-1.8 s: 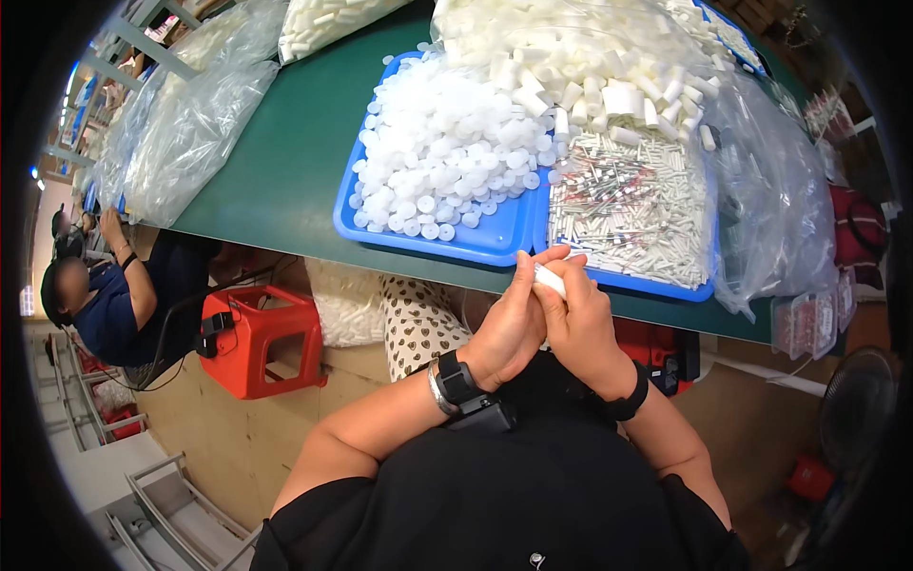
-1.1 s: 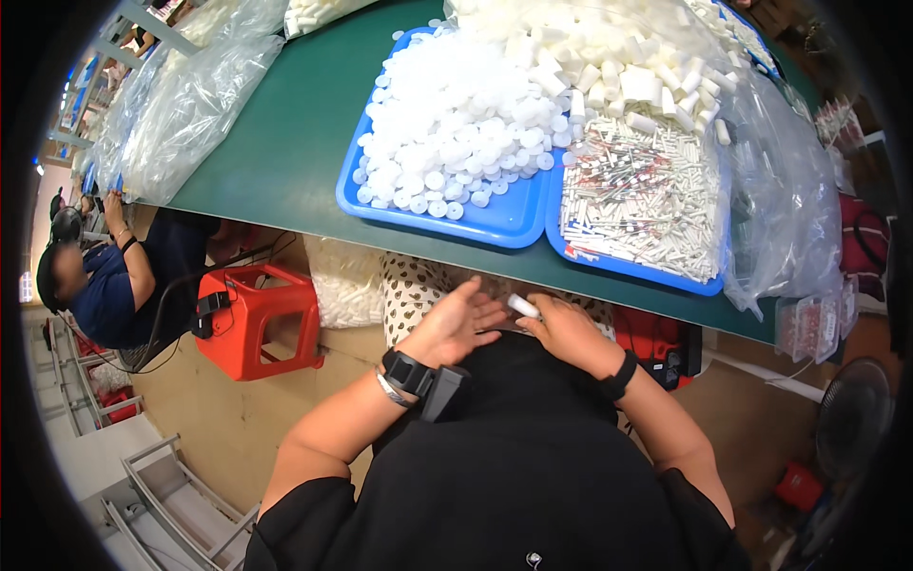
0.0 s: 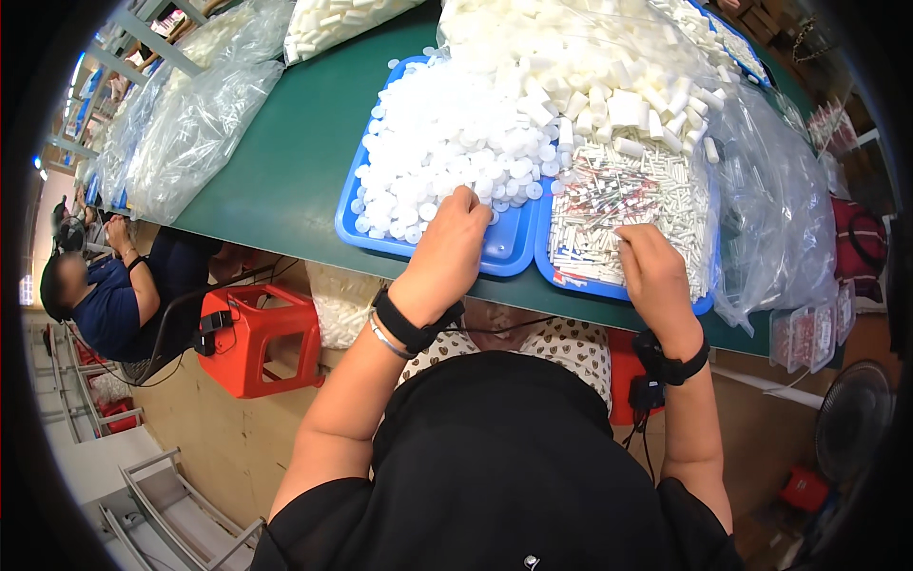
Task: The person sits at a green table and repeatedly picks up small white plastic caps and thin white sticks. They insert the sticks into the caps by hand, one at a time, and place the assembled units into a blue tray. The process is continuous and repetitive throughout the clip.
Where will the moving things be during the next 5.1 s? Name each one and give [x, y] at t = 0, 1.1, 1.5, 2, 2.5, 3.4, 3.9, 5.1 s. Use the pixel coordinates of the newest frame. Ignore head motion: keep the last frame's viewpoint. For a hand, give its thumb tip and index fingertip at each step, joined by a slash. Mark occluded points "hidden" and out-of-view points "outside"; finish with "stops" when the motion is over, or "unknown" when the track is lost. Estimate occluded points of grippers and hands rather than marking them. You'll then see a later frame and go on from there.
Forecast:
round translucent plastic cap: hidden [567, 271] [569, 273] [566, 273] [567, 269] [553, 270] [548, 250] [564, 255]
thin white stick with metal tip: hidden [626, 264] [622, 274] [581, 274] [573, 271] [576, 293] [572, 269] [576, 263]
left hand: [478, 233]/[485, 222] [551, 254]/[560, 260] [556, 258]/[568, 260] [555, 264]/[570, 260] [553, 261]/[573, 261] [537, 253]/[564, 260] [532, 239]/[555, 237] [555, 254]/[569, 235]
right hand: [628, 245]/[626, 236] [623, 265]/[611, 260] [612, 277]/[606, 269] [591, 285]/[594, 276] [578, 282]/[579, 276] [640, 252]/[637, 253] [636, 248]/[636, 246] [590, 274]/[582, 273]

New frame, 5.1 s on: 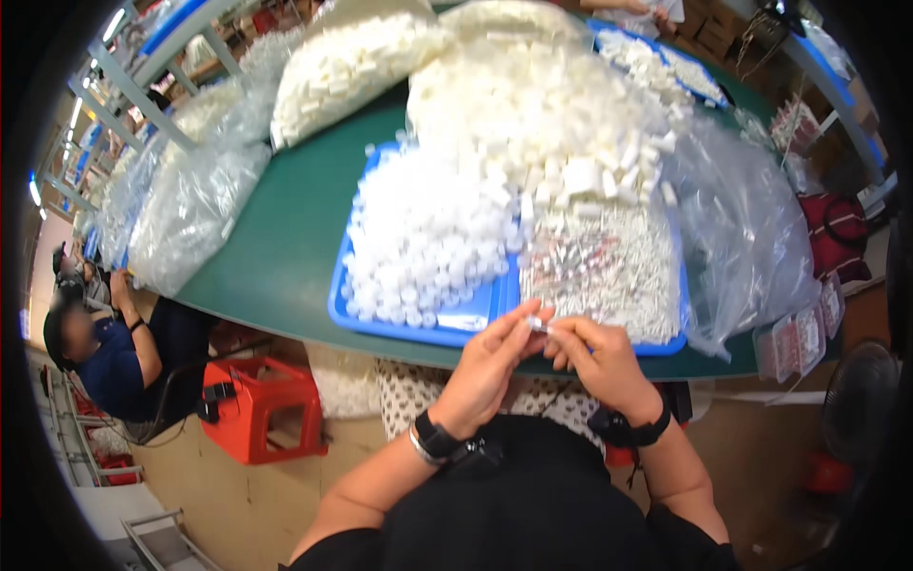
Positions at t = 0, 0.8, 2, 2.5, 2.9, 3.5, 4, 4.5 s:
round translucent plastic cap: [532, 323] [522, 320] [533, 353] [515, 356] [516, 339] [510, 352] hidden hidden
thin white stick with metal tip: [544, 328] [537, 340] hidden [546, 381] [559, 355] hidden hidden hidden
white foam cylinder: [586, 210] [588, 207] [547, 372] [535, 372] [544, 350] [534, 351] [539, 363] [526, 359]
left hand: [522, 324]/[536, 303] [508, 312]/[532, 307] [539, 358]/[547, 338] [530, 351]/[533, 358] [532, 331]/[544, 337] [538, 350]/[538, 338] [532, 345]/[552, 318] [513, 329]/[549, 313]
right hand: [557, 336]/[551, 336] [592, 222]/[594, 212] [555, 363]/[555, 356] [696, 296]/[695, 294] [625, 339]/[628, 314] [553, 365]/[557, 347] [530, 374]/[536, 351] [520, 363]/[525, 347]

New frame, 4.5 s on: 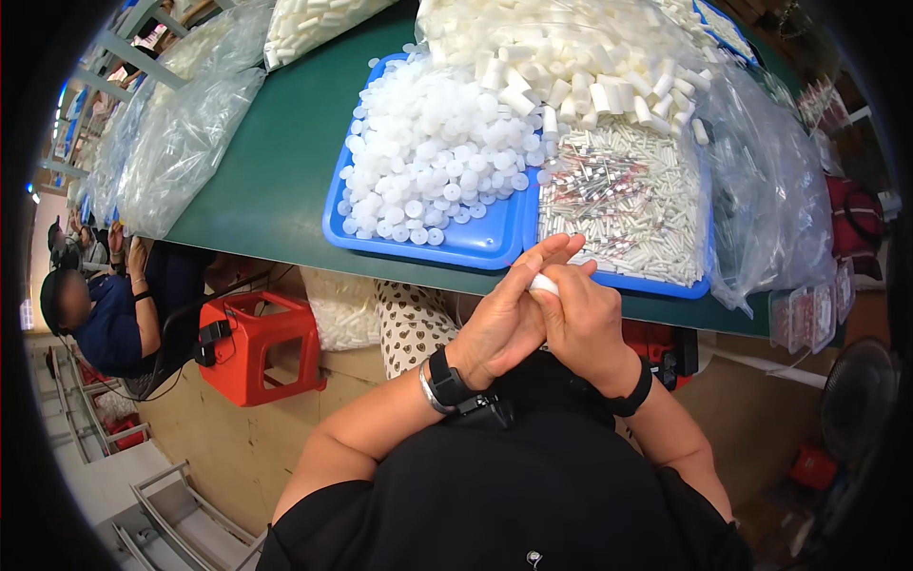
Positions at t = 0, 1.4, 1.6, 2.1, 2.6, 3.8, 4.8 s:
white foam cylinder: [545, 285] [527, 298] [522, 301] hidden hidden hidden hidden
thin white stick with metal tip: hidden hidden hidden hidden hidden [621, 249] [586, 284]
left hand: [533, 250]/[571, 236] [513, 264]/[554, 266] [512, 272]/[549, 274] [477, 231]/[476, 215] [476, 219]/[478, 205] [541, 251]/[570, 257] [539, 262]/[561, 260]
right hand: [537, 291]/[544, 272] [533, 281]/[515, 307] [518, 305]/[518, 306] [529, 337]/[530, 309] [614, 252]/[611, 246] [600, 260]/[602, 248] [570, 285]/[573, 271]

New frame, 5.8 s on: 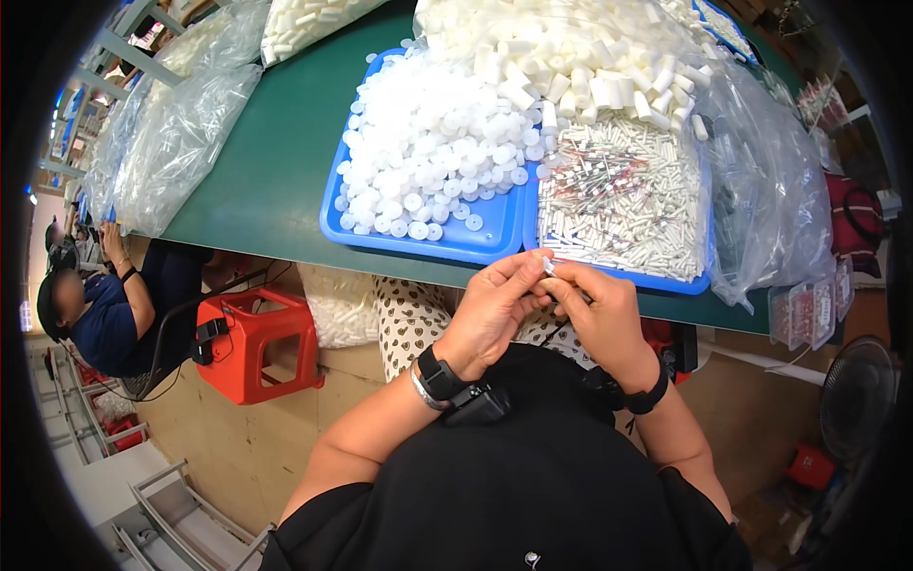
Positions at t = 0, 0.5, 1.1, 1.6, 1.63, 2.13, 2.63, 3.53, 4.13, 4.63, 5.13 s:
round translucent plastic cap: [548, 264] [532, 253] [519, 231] [544, 244] [544, 244] [524, 245] [515, 253] [532, 258] [532, 257] [555, 290] [560, 298]
thin white stick with metal tip: [552, 267] [558, 271] [547, 245] [560, 253] [560, 252] [550, 261] [535, 275] [548, 280] [552, 288] [563, 306] [564, 309]
white foam cylinder: hidden hidden hidden hidden hidden hidden hidden [626, 134] [562, 264] [564, 316] [570, 321]
left hand: [531, 257]/[549, 254] [515, 244]/[534, 240] [507, 225]/[522, 216] [530, 243]/[544, 227] [533, 244]/[547, 228] [510, 239]/[532, 233] [500, 244]/[524, 243] [516, 246]/[538, 246] [517, 249]/[541, 245] [545, 276]/[563, 280] [562, 306]/[569, 283]
right hand: [557, 279]/[556, 272] [591, 242]/[591, 242] [582, 270]/[583, 259] [574, 263]/[568, 255] [572, 262]/[565, 255] [604, 133]/[601, 117] [613, 79]/[627, 56] [632, 147]/[637, 137] [572, 271]/[556, 260] [568, 304]/[565, 296] [579, 307]/[574, 303]

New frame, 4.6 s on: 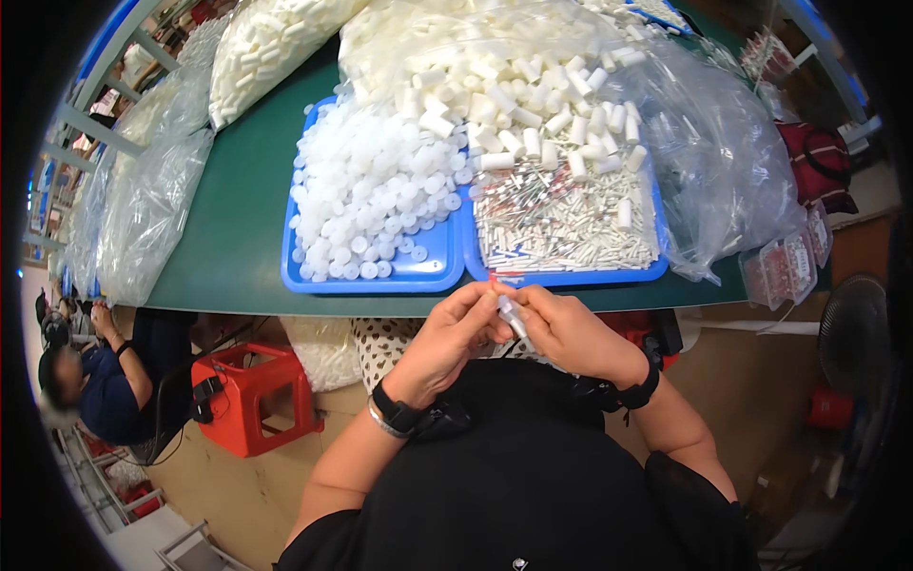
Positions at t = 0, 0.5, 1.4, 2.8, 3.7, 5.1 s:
round translucent plastic cap: [504, 304] [512, 311] [479, 301] [438, 280] hidden [464, 273]
thin white stick with metal tip: [514, 318] [516, 320] [520, 323] [485, 294] [484, 308] [517, 278]
white foam cylinder: [518, 327] [524, 331] [503, 314] [465, 289] [464, 302] [495, 277]
left hand: [490, 293]/[510, 293] [513, 318]/[519, 294] [485, 293]/[494, 297] [441, 272]/[466, 269] [440, 286]/[465, 282] [475, 259]/[498, 264]
right hand: [520, 315]/[518, 307] [529, 317]/[525, 313] [702, 110]/[711, 109] [653, 229]/[642, 188] [477, 315]/[471, 307] [571, 264]/[574, 209]

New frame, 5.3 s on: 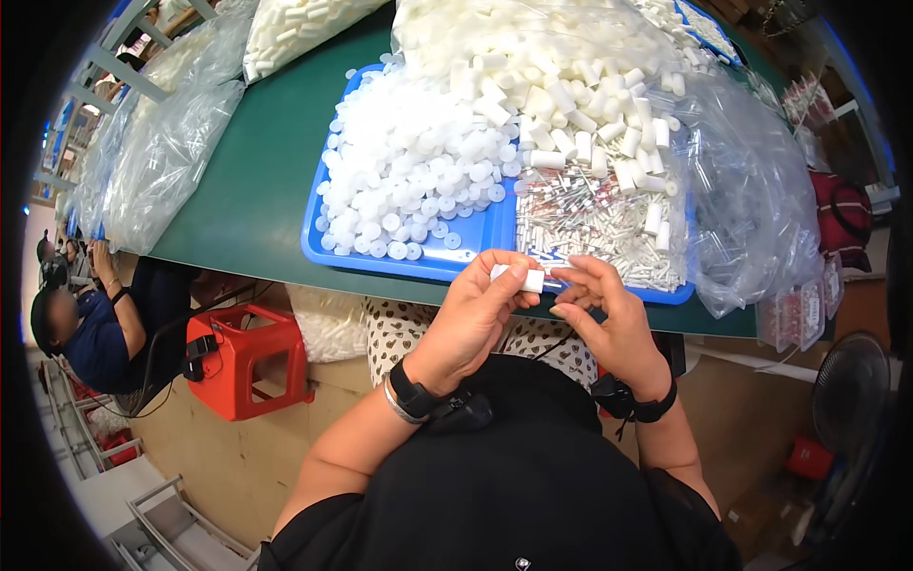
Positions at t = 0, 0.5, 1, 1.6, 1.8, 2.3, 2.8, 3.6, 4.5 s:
round translucent plastic cap: [499, 274] [496, 284] [513, 311] hidden hidden hidden hidden hidden hidden
white foam cylinder: [532, 281] [530, 285] [535, 312] [518, 306] [514, 295] [516, 296] [502, 309] [488, 330] hidden
left hand: [516, 262]/[525, 263] [522, 281]/[523, 272] [546, 322]/[556, 277] [505, 277]/[541, 257] [490, 266]/[529, 247] [486, 271]/[534, 258] [481, 282]/[531, 271] [444, 305]/[470, 315] [403, 325]/[408, 321]
right hand: [564, 307]/[568, 259] [545, 311]/[554, 280] [531, 323]/[535, 302] [521, 313]/[524, 291] [515, 303]/[518, 285] [511, 301]/[512, 291] [515, 292]/[496, 314] [487, 334]/[494, 328] [562, 293]/[564, 289]

